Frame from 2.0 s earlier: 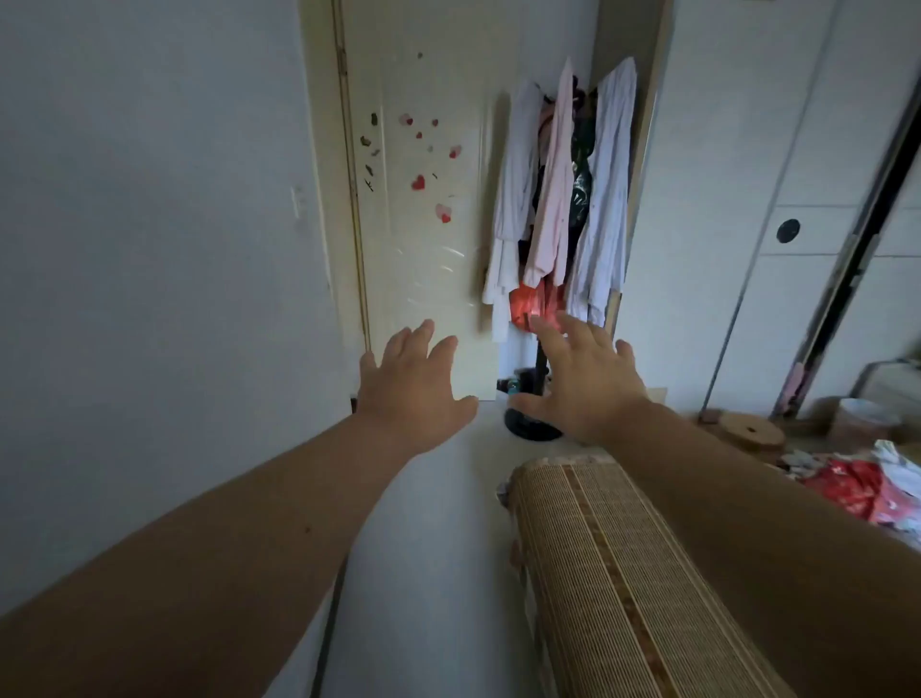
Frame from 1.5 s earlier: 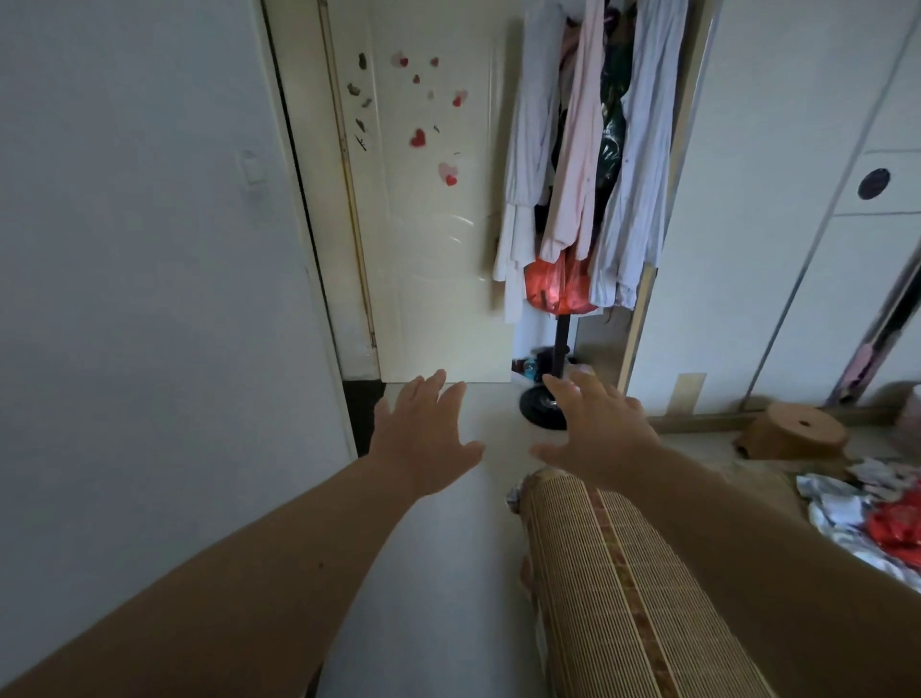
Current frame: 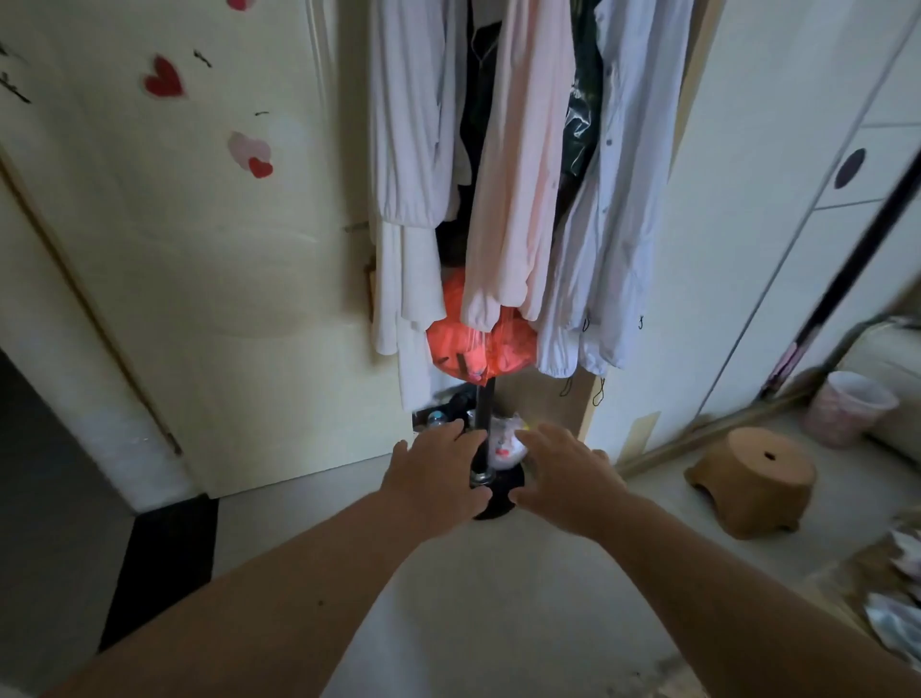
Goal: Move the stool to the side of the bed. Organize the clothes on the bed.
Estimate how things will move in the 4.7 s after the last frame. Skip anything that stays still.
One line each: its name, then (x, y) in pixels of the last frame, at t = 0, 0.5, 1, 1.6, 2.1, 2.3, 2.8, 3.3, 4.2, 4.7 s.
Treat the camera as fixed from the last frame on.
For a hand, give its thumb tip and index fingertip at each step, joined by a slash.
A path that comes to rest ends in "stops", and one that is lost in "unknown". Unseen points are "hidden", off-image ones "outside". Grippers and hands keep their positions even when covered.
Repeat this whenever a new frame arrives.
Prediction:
left hand: (485, 486)/(478, 427) (520, 392)/(528, 370) (666, 400)/(692, 379) (859, 384)/(890, 369) outside outside outside outside outside outside
right hand: (507, 490)/(513, 428) (539, 392)/(558, 359) (680, 400)/(715, 378) (896, 399)/outside outside outside outside outside outside outside

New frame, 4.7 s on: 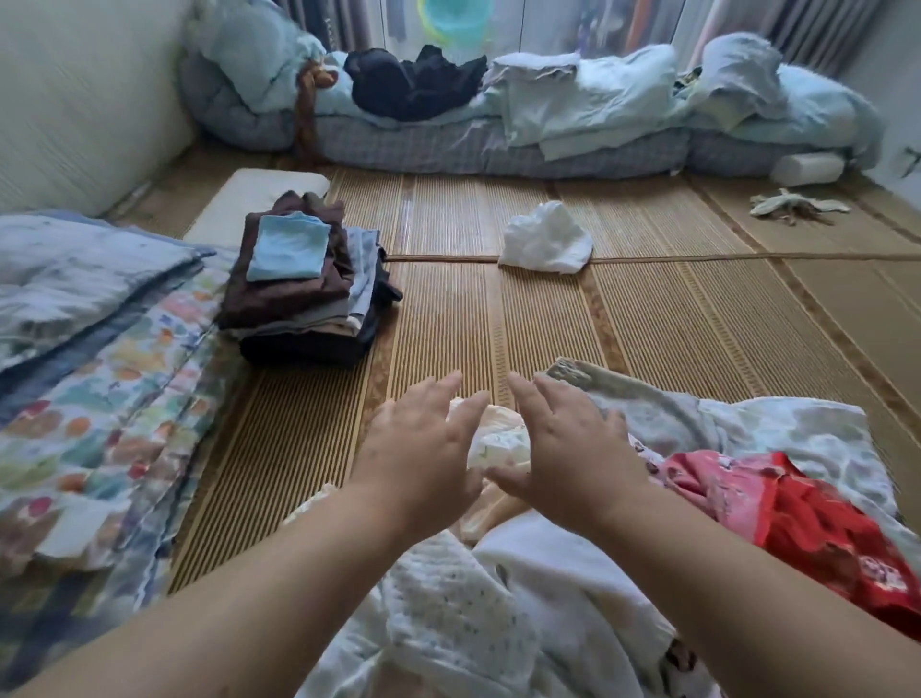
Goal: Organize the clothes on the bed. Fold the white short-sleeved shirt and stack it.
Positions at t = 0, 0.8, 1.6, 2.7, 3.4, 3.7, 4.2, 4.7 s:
pile of mixed clothes: (676, 540) (676, 540) (685, 572) (864, 537) outside outside stops
white dotted short-sleeved shirt: (424, 612) (424, 612) (435, 612) (663, 592) (814, 559) (785, 566) (810, 640) outside
pink camisole: (403, 679) (403, 679) (403, 679) outside outside outside stops
left hand: (490, 457)/(485, 376) outside/(480, 628) outside/(440, 607) outside/(775, 599) outside/(915, 589) (840, 685)/(850, 593) outside/(807, 672) outside
right hand: (482, 460)/(510, 364) outside/(563, 634) (546, 659)/(603, 544) (846, 595)/(821, 532) outside outside/(910, 579) outside outside

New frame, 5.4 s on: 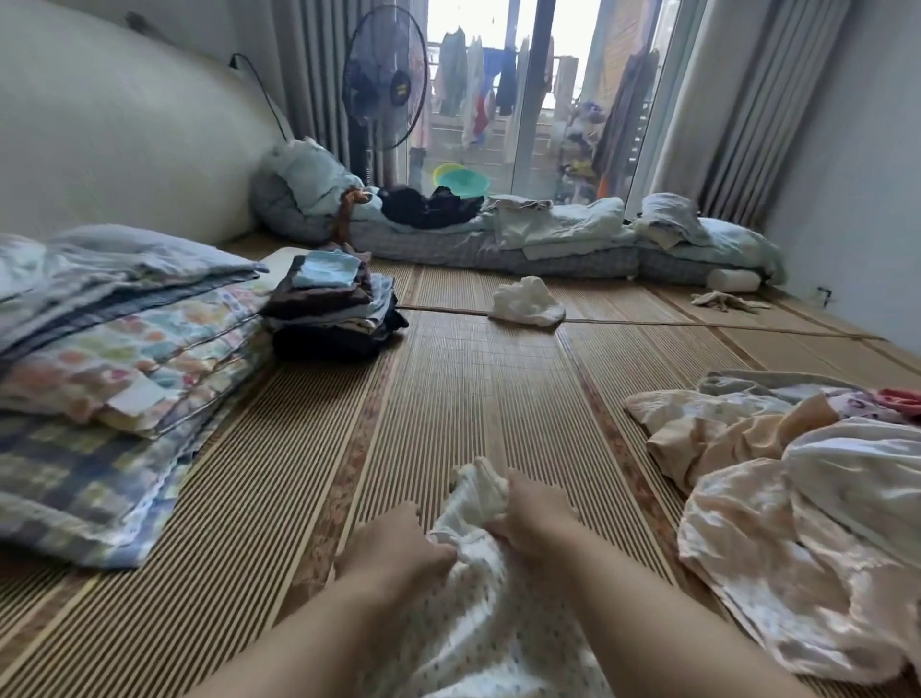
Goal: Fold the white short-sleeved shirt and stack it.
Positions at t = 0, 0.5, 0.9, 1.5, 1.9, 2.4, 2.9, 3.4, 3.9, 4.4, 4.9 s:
white dotted short-sleeved shirt: (482, 612) (556, 583) (621, 641) (657, 582) (557, 541) (600, 640) (479, 558) (480, 553) (486, 563) (485, 558) (504, 588)
left hand: (453, 545)/(424, 519) (515, 517)/(504, 443) (597, 495)/(591, 360) (439, 382)/(426, 384) (409, 259)/(324, 302) (251, 227)/(295, 261) (383, 438)/(373, 442) (349, 456)/(347, 462) (447, 454)/(446, 452) (411, 448)/(411, 442) (398, 551)/(404, 542)
right hand: (482, 514)/(501, 489) (621, 420)/(616, 392) (748, 396)/(669, 250) (728, 328)/(838, 344) (784, 302)/(804, 332) outside (583, 443)/(591, 456) (605, 455)/(601, 453) (546, 447)/(543, 444) (536, 438)/(538, 434) (609, 547)/(610, 547)

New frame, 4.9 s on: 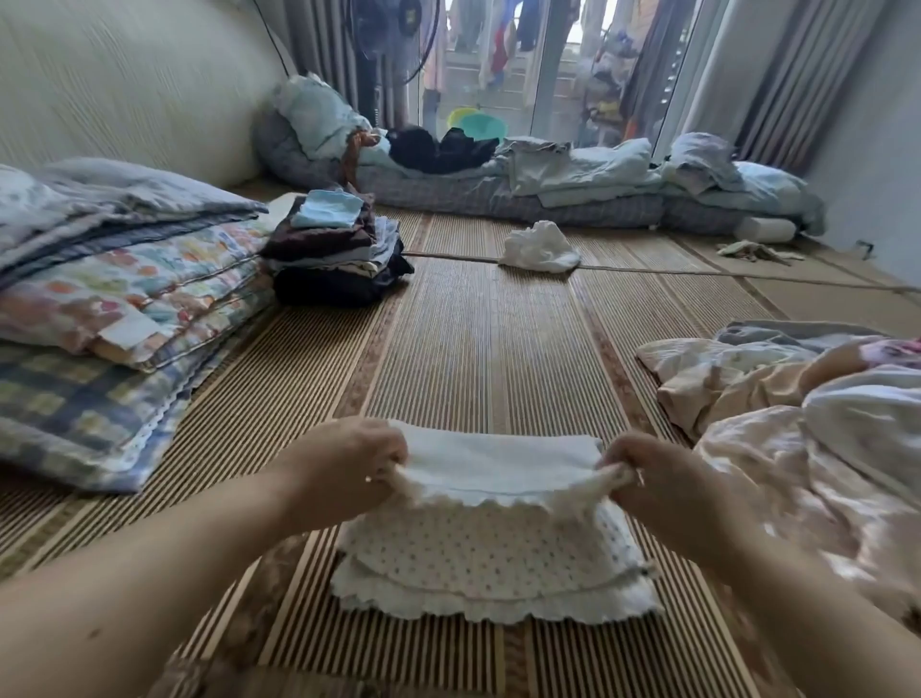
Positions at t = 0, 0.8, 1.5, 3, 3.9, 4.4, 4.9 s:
white dotted short-sleeved shirt: (494, 518) (494, 518) (514, 505) (459, 438) (316, 358) stops
pink camisole: (806, 489) (806, 489) (806, 489) (806, 489) (806, 489) (806, 489) (753, 519)
left hand: (390, 483)/(396, 474) outside/(548, 612) (407, 573)/(438, 563) (466, 487)/(448, 409) (384, 398)/(373, 332) (708, 548)/(727, 441) (750, 544)/(737, 459)
right hand: (606, 485)/(606, 484) (578, 485)/(548, 450) (535, 618)/(522, 609) (448, 468)/(466, 408) (371, 387)/(391, 326) (725, 514)/(755, 437) (862, 520)/(834, 503)

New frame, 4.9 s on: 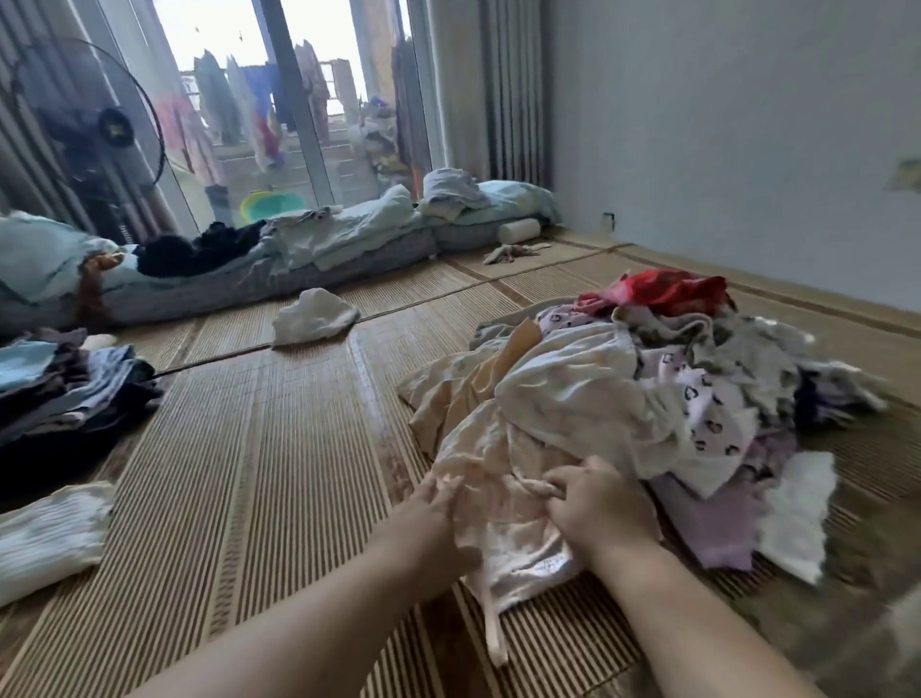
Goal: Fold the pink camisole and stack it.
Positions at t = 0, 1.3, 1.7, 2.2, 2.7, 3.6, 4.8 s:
pink camisole: (511, 511) outside outside outside (82, 608) outside outside
left hand: (482, 550)/(461, 469) outside outside outside outside unknown
right hand: (547, 484)/(534, 475) outside outside outside outside outside outside

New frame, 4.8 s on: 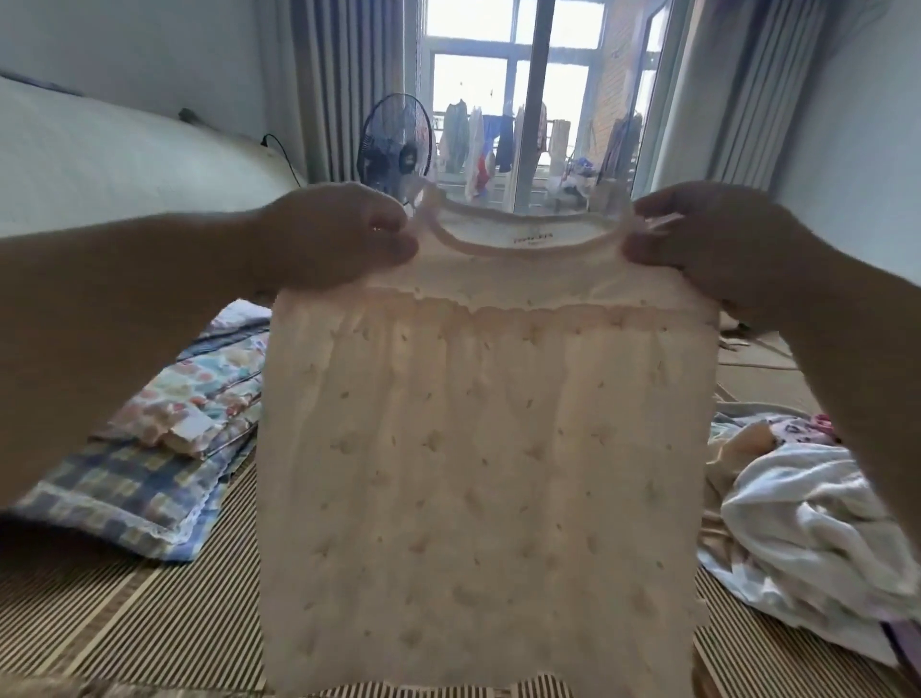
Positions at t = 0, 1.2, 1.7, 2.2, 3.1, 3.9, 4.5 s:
pink camisole: (486, 453) (486, 575) (479, 561) (494, 559) (496, 574) (491, 563) (489, 566)
left hand: (421, 232)/(398, 256) (401, 551)/(425, 531) (451, 602)/(432, 566) (415, 650)/(462, 580) (449, 573)/(432, 594) (422, 621)/(466, 579) (422, 486)/(436, 505)
right hand: (614, 242)/(621, 218) (552, 575)/(526, 546) (488, 527)/(499, 506) (510, 555)/(508, 521) (542, 560)/(546, 582) (557, 627)/(518, 591) (559, 487)/(543, 514)

